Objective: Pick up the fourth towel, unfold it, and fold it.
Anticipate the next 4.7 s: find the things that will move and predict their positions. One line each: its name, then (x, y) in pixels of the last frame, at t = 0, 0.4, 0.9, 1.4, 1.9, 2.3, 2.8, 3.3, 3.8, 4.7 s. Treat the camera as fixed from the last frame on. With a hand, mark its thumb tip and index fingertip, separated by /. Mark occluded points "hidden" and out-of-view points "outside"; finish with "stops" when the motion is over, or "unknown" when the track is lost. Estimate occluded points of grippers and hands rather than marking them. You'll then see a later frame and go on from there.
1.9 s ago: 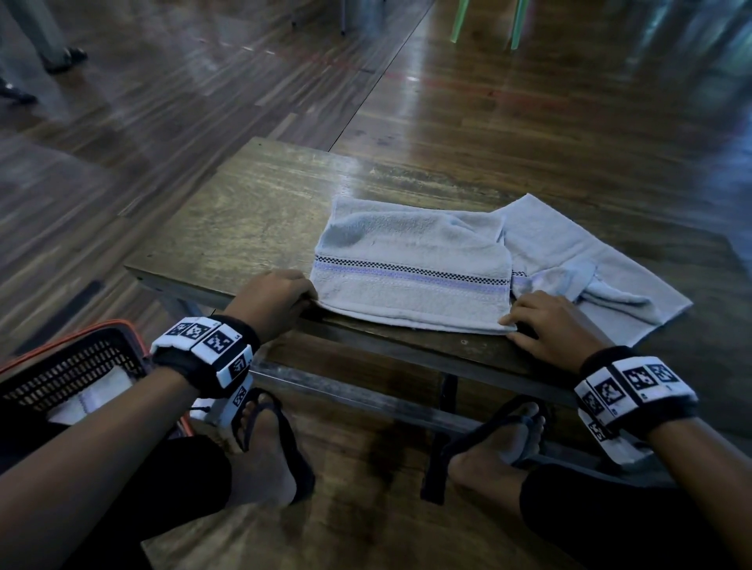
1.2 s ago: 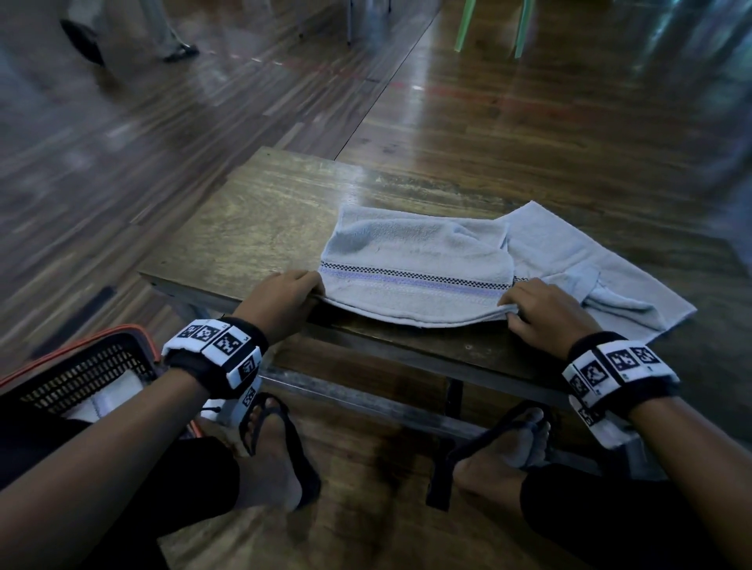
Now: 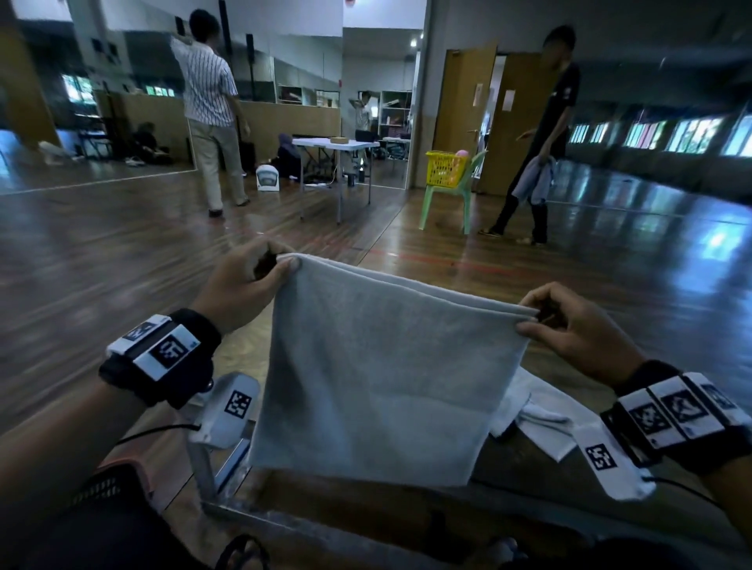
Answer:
white towel with checkered stripe: (382, 370) (394, 354) (389, 364) (399, 391) (381, 403) (383, 401) (381, 431) (388, 412) (388, 395) (389, 402)
left hand: (295, 260)/(297, 264) (297, 260)/(298, 261) (293, 253)/(299, 259) (290, 304)/(290, 307) (305, 327)/(300, 332) (308, 329)/(310, 326) (292, 437)/(290, 434) (307, 413)/(311, 408) (317, 371)/(314, 374) (309, 421)/(313, 418)
right hand: (517, 329)/(522, 314) (526, 318)/(532, 300) (535, 321)/(533, 315) (523, 352)/(520, 348) (473, 345)/(468, 341) (462, 346)/(458, 344) (464, 451)/(454, 442) (448, 422)/(447, 420) (472, 382)/(469, 378) (470, 440)/(465, 432)

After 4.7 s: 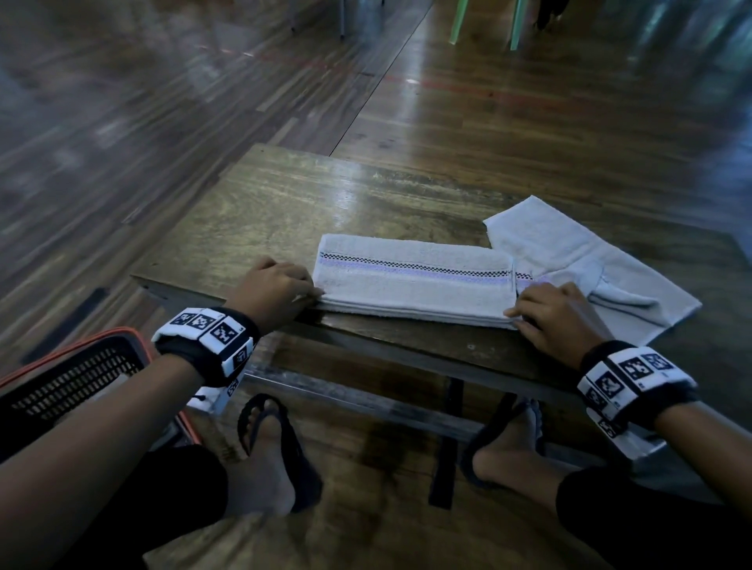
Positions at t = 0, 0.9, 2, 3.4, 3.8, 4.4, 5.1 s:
white towel with checkered stripe: (416, 280) (414, 289) (408, 312) (407, 307) (408, 309) (385, 287) (397, 285)
left hand: (311, 303)/(315, 299) (313, 305)/(313, 294) (317, 254)/(311, 254) (405, 305)/(403, 274) (367, 298)/(349, 264) (373, 286)/(377, 260) (462, 374)/(466, 358)
right hand: (520, 327)/(515, 318) (520, 321)/(517, 311) (505, 268)/(501, 272) (414, 301)/(418, 271) (458, 298)/(478, 269) (485, 282)/(479, 283) (494, 291)/(501, 287)

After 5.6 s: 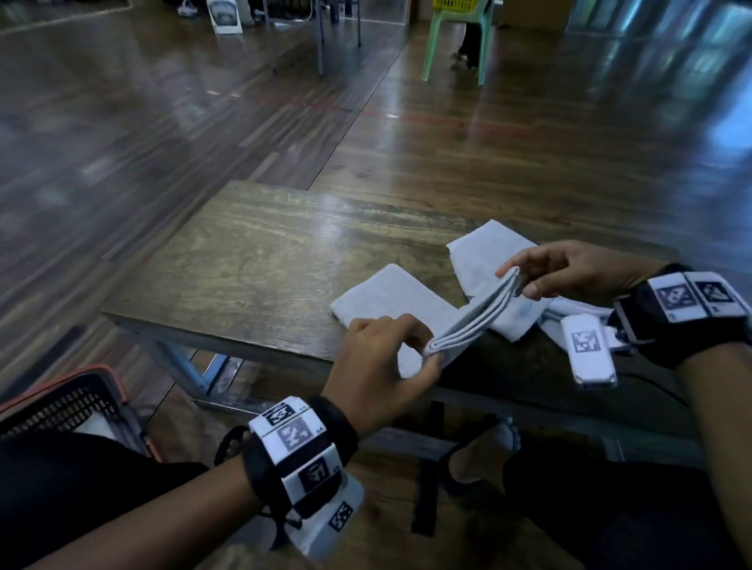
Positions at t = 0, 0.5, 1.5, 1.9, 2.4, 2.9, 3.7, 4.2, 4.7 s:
white towel with checkered stripe: (421, 313) (399, 309) (391, 333) (383, 338) (385, 331) (394, 330) (382, 327) (380, 329) (381, 356)
left hand: (439, 353)/(430, 349) (347, 291)/(340, 302) (334, 293)/(333, 294) (351, 296)/(355, 294) (354, 285)/(352, 281) (375, 307)/(375, 295) (351, 301)/(344, 280) (337, 318)/(319, 330) (345, 342)/(333, 350)
right hand: (535, 298)/(496, 281) (414, 249)/(412, 246) (406, 287)/(408, 288) (413, 296)/(414, 294) (416, 285)/(415, 284) (407, 301)/(407, 297) (403, 304)/(406, 281) (412, 315)/(431, 338) (413, 345)/(418, 347)

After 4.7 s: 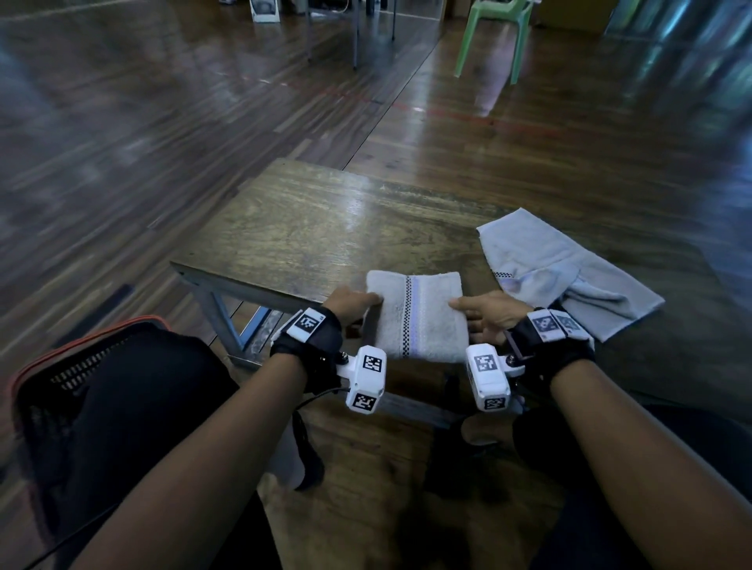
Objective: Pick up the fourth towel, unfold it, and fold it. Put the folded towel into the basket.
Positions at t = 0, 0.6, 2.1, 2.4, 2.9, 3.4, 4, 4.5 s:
white towel with checkered stripe: (415, 315) (414, 274) (54, 435) (119, 424) (123, 393) (130, 395) (131, 397) (135, 392)
left hand: (385, 300)/(372, 308) (352, 240)/(355, 239) outside (67, 438)/(68, 442) (81, 407)/(90, 408) (87, 408)/(75, 408) (114, 405)/(93, 396) (86, 404)/(79, 422)
right hand: (446, 305)/(449, 310) (481, 259)/(478, 264) (80, 402)/(88, 413) (136, 390)/(149, 402) (136, 368)/(139, 375) (137, 369)/(152, 358) (131, 390)/(136, 366) (126, 394)/(152, 389)

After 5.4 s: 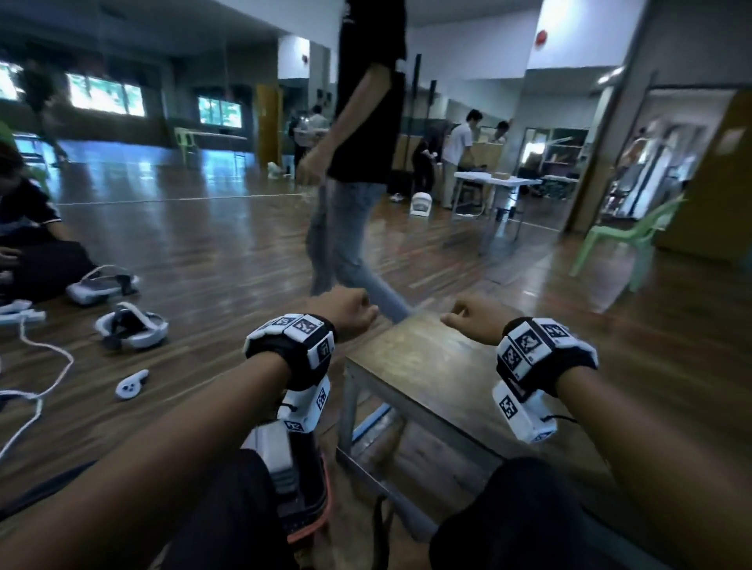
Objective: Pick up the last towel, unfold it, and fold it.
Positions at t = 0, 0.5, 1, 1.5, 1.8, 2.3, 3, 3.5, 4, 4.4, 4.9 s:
white towel with checkered stripe: hidden (679, 447) (679, 447) (697, 441) (695, 438) (743, 446) outside outside outside (668, 335) (622, 387)
left hand: (376, 306)/(364, 312) (552, 358)/(537, 359) (666, 454)/(646, 450) (664, 500)/(642, 474) (650, 478)/(636, 475) (684, 408)/(689, 407) (720, 111)/(685, 120) outside (630, 26)/(617, 37) (571, 188)/(570, 189) (537, 311)/(539, 311)
right hand: (443, 315)/(455, 326) (612, 395)/(620, 405) outside (698, 503)/(690, 484) (668, 487)/(657, 465) (715, 418)/(714, 422) outside outside outside outside outside/(750, 374)

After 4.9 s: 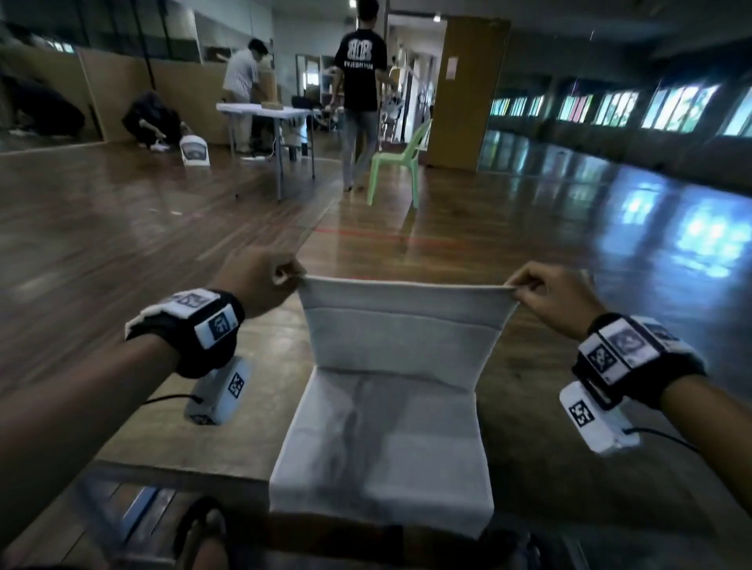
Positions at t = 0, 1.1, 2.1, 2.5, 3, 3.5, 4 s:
white towel with checkered stripe: (390, 394) (389, 407) (389, 412) (390, 412) (389, 412) (389, 416) (386, 423)
left hand: (292, 281)/(295, 280) (305, 397)/(306, 398) (293, 436)/(297, 437) (292, 433)/(299, 431) (298, 446)/(308, 438) (289, 457)/(292, 456) (272, 506)/(288, 482)
right hand: (517, 292)/(508, 292) (459, 403)/(458, 404) (490, 475)/(481, 471) (490, 476)/(480, 470) (488, 481)/(478, 470) (481, 513)/(478, 481) (486, 519)/(483, 498)

